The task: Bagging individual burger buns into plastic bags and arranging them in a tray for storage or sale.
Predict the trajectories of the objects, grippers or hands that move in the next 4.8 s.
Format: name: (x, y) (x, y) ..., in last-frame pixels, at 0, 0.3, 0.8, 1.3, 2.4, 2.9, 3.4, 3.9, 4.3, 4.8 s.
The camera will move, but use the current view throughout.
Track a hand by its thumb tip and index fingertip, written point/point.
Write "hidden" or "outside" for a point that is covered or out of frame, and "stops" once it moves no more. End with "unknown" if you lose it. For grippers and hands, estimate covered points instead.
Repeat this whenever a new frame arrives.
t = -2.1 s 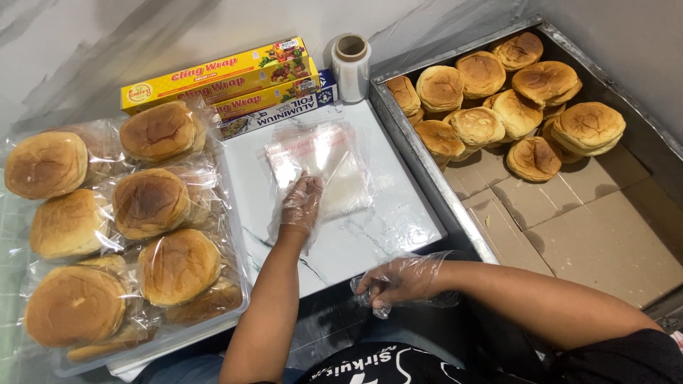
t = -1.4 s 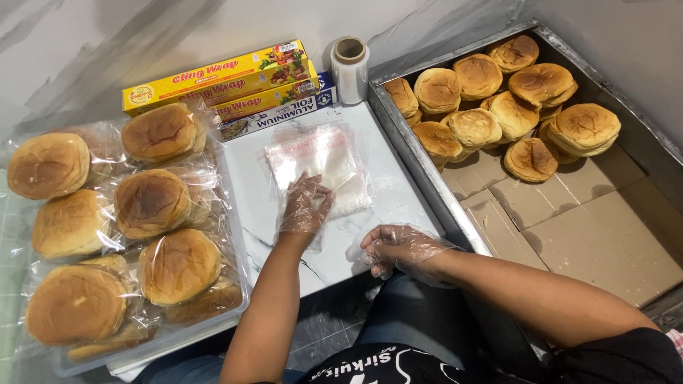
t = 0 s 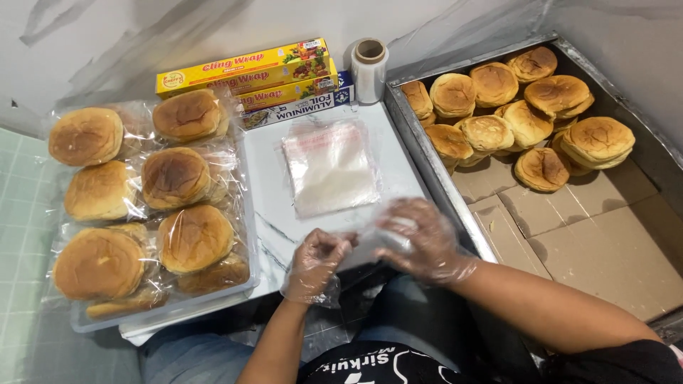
golden burger bun: (600, 139) (600, 139) (600, 139) (600, 139) (600, 139) (600, 139) (585, 137) (574, 139) (518, 101) (385, 216)
clear plastic bag: (361, 245) (361, 256) (360, 266) (352, 293) (366, 264) (369, 239) (372, 240) (361, 247) (367, 251) (356, 249)
left hand: (353, 241)/(341, 245) (359, 253)/(344, 254) (360, 268)/(350, 269) (349, 277)/(343, 277) (351, 212)/(348, 217) (370, 194)/(371, 202) (365, 195)/(368, 204) (354, 190)/(354, 206) (361, 206)/(363, 218) (358, 203)/(357, 204)
right hand: (374, 249)/(378, 220) (371, 257)/(369, 242) (377, 254)/(362, 248) (372, 270)/(370, 267) (384, 252)/(382, 244) (632, 111)/(651, 116) (599, 138)/(631, 135) (565, 138)/(578, 130) (526, 123)/(547, 115) (408, 209)/(403, 198)

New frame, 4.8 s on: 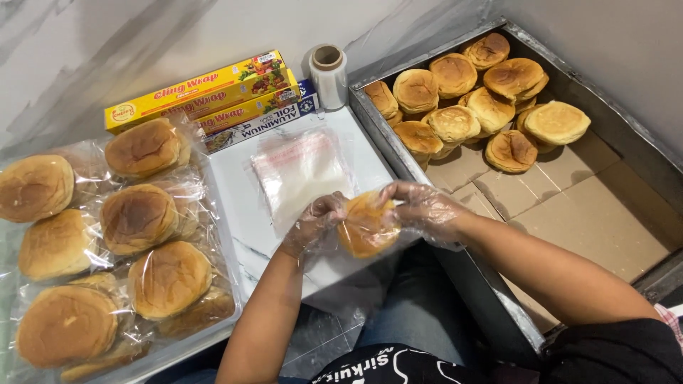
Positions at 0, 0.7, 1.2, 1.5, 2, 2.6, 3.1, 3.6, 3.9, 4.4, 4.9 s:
golden burger bun: (367, 224) (335, 259) (355, 193) (353, 198) (325, 180) (356, 197) (371, 223) (339, 225) (333, 237) (338, 251) (341, 258)
clear plastic bag: (344, 261) (333, 266) (354, 200) (352, 203) (333, 182) (357, 196) (367, 218) (342, 228) (337, 241) (339, 251) (342, 258)
left hand: (339, 214)/(338, 215) (348, 204)/(361, 207) (300, 182)/(315, 160) (335, 196)/(347, 177) (332, 192)/(331, 180) (339, 191)/(340, 177) (346, 198)/(347, 188) (300, 231)/(303, 227) (306, 251)/(306, 250) (313, 268)/(310, 280) (322, 281)/(314, 269)
right hand: (389, 214)/(382, 204) (358, 246)/(341, 217) (379, 197)/(377, 167) (373, 199)/(372, 168) (417, 155)/(403, 151) (398, 177)/(394, 179) (394, 180)/(388, 183) (376, 203)/(369, 205) (361, 233)/(360, 221) (364, 237)/(366, 246) (369, 252)/(356, 230)

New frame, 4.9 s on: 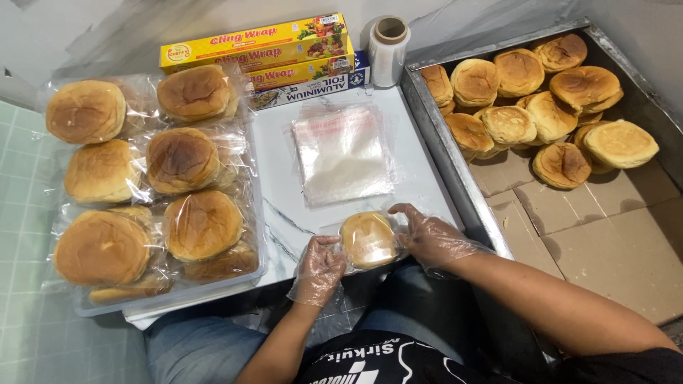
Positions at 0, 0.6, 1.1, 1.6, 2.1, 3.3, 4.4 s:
golden burger bun: (368, 239) (369, 245) (371, 253) (368, 260) (337, 249) (78, 286) (109, 230)
clear plastic bag: (367, 239) (369, 245) (371, 251) (368, 257) (339, 251) (75, 287) (106, 233)
left hand: (343, 258)/(337, 245) (347, 258)/(343, 236) (362, 275)/(343, 221) (367, 261)/(374, 247) (335, 243)/(336, 231) (54, 316)/(56, 264) (72, 257)/(33, 319)
right hand: (398, 239)/(388, 214) (403, 258)/(367, 247) (386, 258)/(369, 237) (389, 268)/(385, 272) (386, 270)/(372, 254) (409, 201)/(405, 200) (409, 201)/(407, 200)

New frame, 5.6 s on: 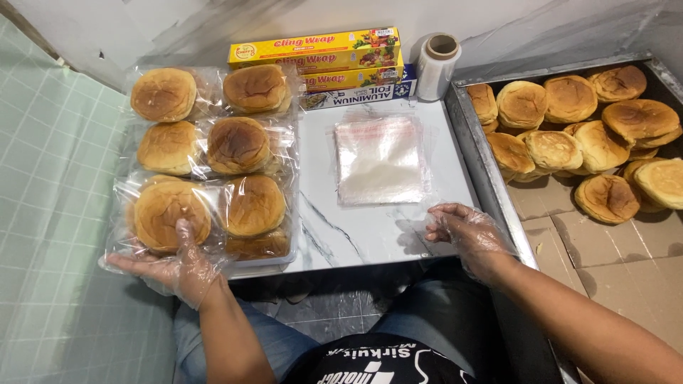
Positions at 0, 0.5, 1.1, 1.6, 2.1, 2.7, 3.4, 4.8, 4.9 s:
golden burger bun: (171, 217) (174, 214) (184, 228) (198, 247) (135, 191) (339, 243) (392, 234) (384, 243) (385, 240)
clear plastic bag: (171, 217) (175, 214) (184, 228) (195, 245) (137, 188) (339, 238) (392, 231) (382, 243) (383, 241)
left hand: (177, 221)/(108, 263) (173, 225)/(96, 226) (187, 234)/(146, 228) (204, 248)/(152, 273) (115, 203)/(92, 208) (338, 264)/(298, 231) (366, 212)/(368, 210) (355, 234)/(352, 236) (359, 236)/(356, 238)
right hand: (437, 213)/(434, 212) (434, 213)/(433, 211) (433, 215)/(431, 212) (433, 216)/(430, 212) (431, 218)/(426, 215) (423, 275)/(399, 230) (424, 216)/(417, 217) (403, 268)/(406, 241) (392, 283)/(385, 255)

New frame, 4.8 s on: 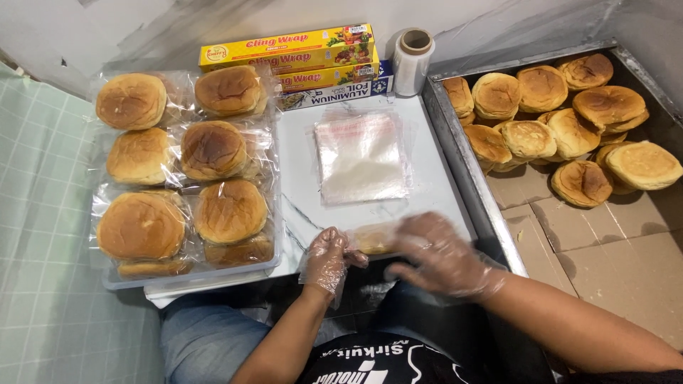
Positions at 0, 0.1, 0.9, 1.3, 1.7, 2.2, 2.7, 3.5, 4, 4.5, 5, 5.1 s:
golden burger bun: (374, 238) (374, 235) (384, 235) (353, 241) (233, 115) (214, 84) (216, 82) (222, 92) stops
clear plastic bag: (371, 238) (372, 236) (383, 238) (355, 244) (234, 115) (218, 87) (222, 84) (227, 92) stops
left hand: (344, 231)/(341, 233) (348, 233)/(346, 234) (397, 251)/(390, 242) (344, 241)/(324, 238) (212, 113)/(248, 114) (209, 88)/(220, 86) (221, 81)/(214, 71) (379, 180)/(378, 166) (381, 187)/(372, 175) (374, 174)/(377, 169) (362, 166)/(365, 159) (364, 164)/(366, 161)
right hand: (393, 261)/(394, 234) (383, 277)/(375, 250) (406, 234)/(397, 215) (411, 225)/(400, 203) (421, 197)/(412, 196) (418, 196)/(414, 204) (417, 199)/(413, 207) (393, 259)/(397, 259) (400, 252)/(399, 255) (400, 249)/(400, 255) (410, 220)/(403, 229) (428, 201)/(408, 209)

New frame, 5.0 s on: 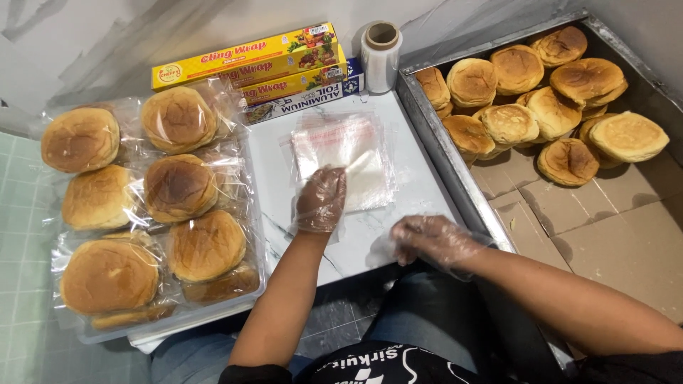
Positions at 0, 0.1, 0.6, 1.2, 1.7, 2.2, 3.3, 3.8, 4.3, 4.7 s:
clear plastic bag: (340, 163) (341, 162) (381, 190) (386, 221) (390, 226) (390, 240) (388, 245) (373, 239) (389, 255) (369, 265)
left hand: (340, 177)/(342, 170) (342, 176)/(343, 172) (387, 247)/(385, 198) (360, 201)/(348, 160) (360, 200)/(366, 182) (369, 205)/(367, 194) (350, 205)/(344, 213) (351, 200)/(349, 213) (366, 210)/(362, 222) (368, 212)/(366, 224)
right hand: (396, 231)/(390, 240) (412, 208)/(393, 218) (412, 191)/(402, 176) (403, 230)/(397, 192) (420, 230)/(402, 179) (412, 215)/(404, 205) (411, 219)/(402, 214) (403, 227)/(393, 226) (408, 227)/(388, 228) (411, 239)/(378, 256)

